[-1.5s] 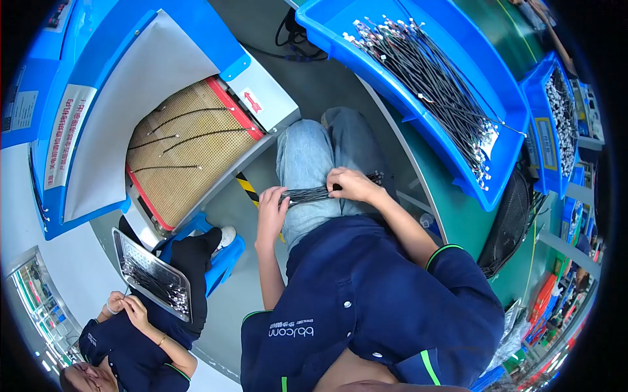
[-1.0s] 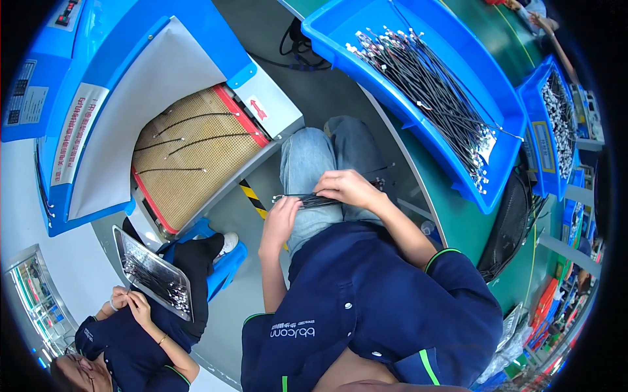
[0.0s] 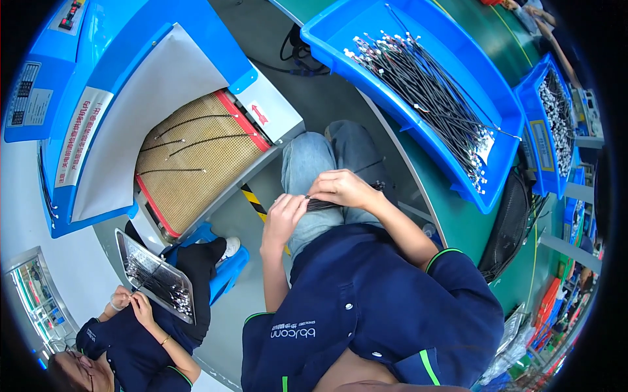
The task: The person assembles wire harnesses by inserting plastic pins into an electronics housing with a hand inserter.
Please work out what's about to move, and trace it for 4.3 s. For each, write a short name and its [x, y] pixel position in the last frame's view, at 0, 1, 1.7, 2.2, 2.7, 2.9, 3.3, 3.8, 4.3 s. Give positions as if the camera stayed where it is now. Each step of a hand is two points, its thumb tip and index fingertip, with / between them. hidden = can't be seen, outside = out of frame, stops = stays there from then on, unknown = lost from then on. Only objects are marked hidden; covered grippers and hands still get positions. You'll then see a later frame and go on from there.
black cable with white connectors: [324, 191] [314, 184] [314, 183] [314, 179] [297, 183] [295, 182] [294, 182] stops
left hand: [306, 202]/[302, 196] [286, 200]/[283, 197] [292, 191]/[289, 184] [268, 204]/[267, 195] unknown
right hand: [315, 196]/[313, 191] [326, 187]/[322, 181] [333, 185]/[333, 178] [365, 174]/[365, 169] [347, 175]/[345, 167] [347, 170]/[345, 166] [343, 172]/[344, 166] [343, 173]/[344, 168] [342, 177]/[345, 172]

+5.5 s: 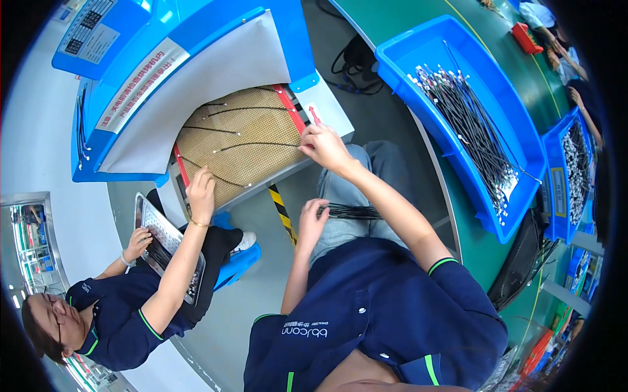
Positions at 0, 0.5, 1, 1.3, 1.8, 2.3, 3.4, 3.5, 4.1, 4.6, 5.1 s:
black cable with white connectors: [265, 143] [250, 135] [283, 123] stops
black cable with white connectors: hidden hidden hidden hidden [381, 190] [383, 183] [424, 190] [424, 190] [422, 185] [432, 190] [436, 193]
bundle of black cables: [348, 212] [342, 216] [354, 206] [364, 203] [381, 206] stops
left hand: [328, 208]/[326, 201] [322, 219]/[323, 209] [338, 200]/[338, 196] [348, 198]/[348, 189] [354, 196]/[354, 191] [353, 193]/[351, 190] [406, 195]/[406, 186] [406, 195]/[407, 186] [379, 195]/[379, 188] [393, 199]/[396, 192] [403, 205]/[404, 199]
right hand: [302, 148]/[305, 145] [273, 140]/[278, 137] [364, 195]/[364, 191] [377, 198]/[379, 194] [378, 191]/[377, 188] [390, 185]/[388, 180] [418, 196]/[419, 188] [419, 195]/[421, 188] [426, 189]/[427, 182] [419, 197]/[417, 191] [427, 200]/[422, 193]

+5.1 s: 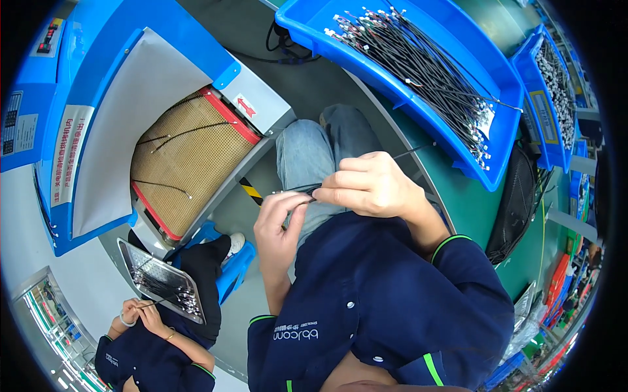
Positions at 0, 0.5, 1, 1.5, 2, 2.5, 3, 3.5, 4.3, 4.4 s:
black cable with white connectors: [353, 178] [357, 175] [364, 177] [368, 179] [372, 177] [376, 180] [377, 185] [383, 184] [380, 181] [379, 180]
left hand: [308, 208]/[305, 200] [307, 201]/[302, 194] [312, 207]/[308, 201] [317, 211]/[316, 204] [316, 205]/[317, 197] [325, 213]/[323, 203] [326, 217]/[325, 209] [329, 207]/[320, 199] [332, 206]/[325, 204] [333, 207]/[325, 200]
right hand: [335, 196]/[320, 192] [340, 188]/[326, 185] [342, 193]/[330, 191] [348, 194]/[336, 191] [353, 194]/[342, 189] [356, 201]/[347, 194] unknown

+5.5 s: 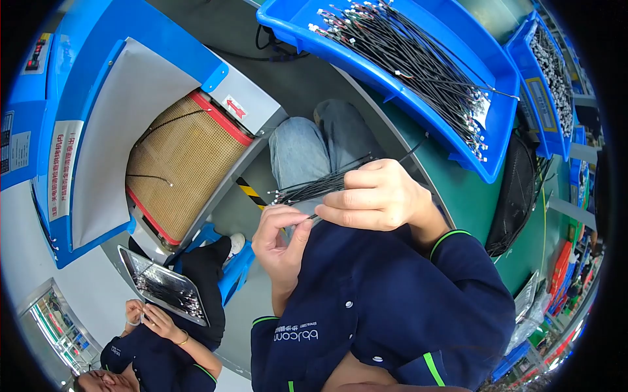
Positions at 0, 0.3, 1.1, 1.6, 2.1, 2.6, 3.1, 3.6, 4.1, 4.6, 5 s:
left hand: [310, 218]/[303, 214] [312, 227]/[307, 213] [315, 228]/[311, 222] [311, 212]/[300, 204] [315, 216]/[310, 213] [316, 222]/[312, 213] [319, 227]/[318, 217] [323, 230]/[318, 223] [314, 213]/[307, 205] stops
right hand: [339, 210]/[330, 203] [341, 209]/[330, 205] [343, 214]/[333, 211] [340, 207]/[329, 202] [338, 208]/[329, 203] [341, 210]/[332, 205] [349, 210]/[336, 205] [352, 214]/[339, 210] [345, 201]/[334, 196] [341, 202]/[329, 197] [341, 205]/[330, 199]

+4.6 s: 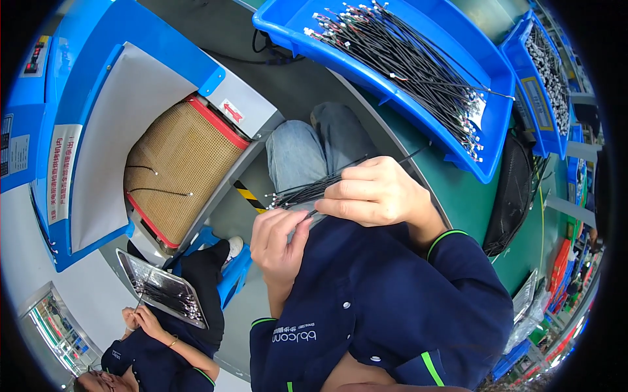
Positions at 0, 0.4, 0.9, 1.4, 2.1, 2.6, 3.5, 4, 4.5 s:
black cable with white connectors: [361, 186] [361, 190] [362, 190] [365, 192] [347, 157] [363, 141] [362, 156] [359, 177] [352, 176]
left hand: [308, 215]/[300, 209] [306, 212]/[301, 208] [312, 224]/[308, 215] [314, 226]/[311, 218] [309, 218]/[308, 210] [324, 207]/[317, 198] [311, 199]/[312, 196] [310, 204]/[301, 196] [303, 202]/[299, 197]
right hand: [334, 205]/[323, 199] [334, 207]/[324, 202] [331, 213]/[324, 209] [338, 214]/[329, 212] [332, 201]/[317, 193] [337, 205]/[337, 194] [348, 199]/[351, 183] [337, 196]/[332, 185] [332, 195]/[327, 188]

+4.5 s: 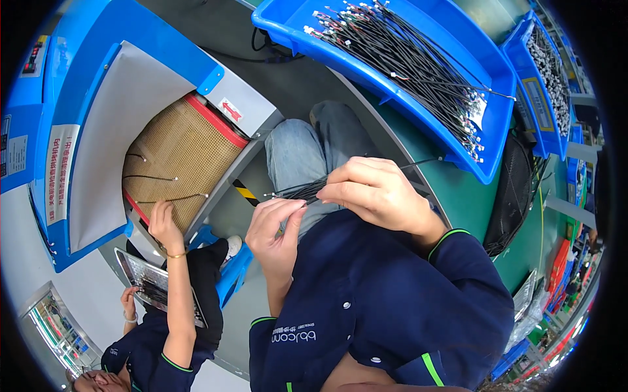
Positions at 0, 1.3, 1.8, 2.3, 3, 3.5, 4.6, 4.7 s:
black cable with white connectors: [353, 179] [340, 187] [334, 192] [329, 187] [324, 189] [320, 189] [256, 189] [255, 191]
left hand: [303, 205]/[299, 200] [288, 218]/[280, 215] [280, 219]/[276, 216] [274, 217]/[269, 212] [270, 215]/[265, 214] [260, 213]/[254, 210] [191, 234]/[187, 232] [190, 234]/[185, 233]
right hand: [333, 199]/[327, 192] [319, 210]/[313, 201] [314, 213]/[312, 201] [309, 206]/[305, 198] [304, 209]/[301, 201] [306, 202]/[296, 193] [323, 162]/[324, 156] [323, 166]/[325, 160]

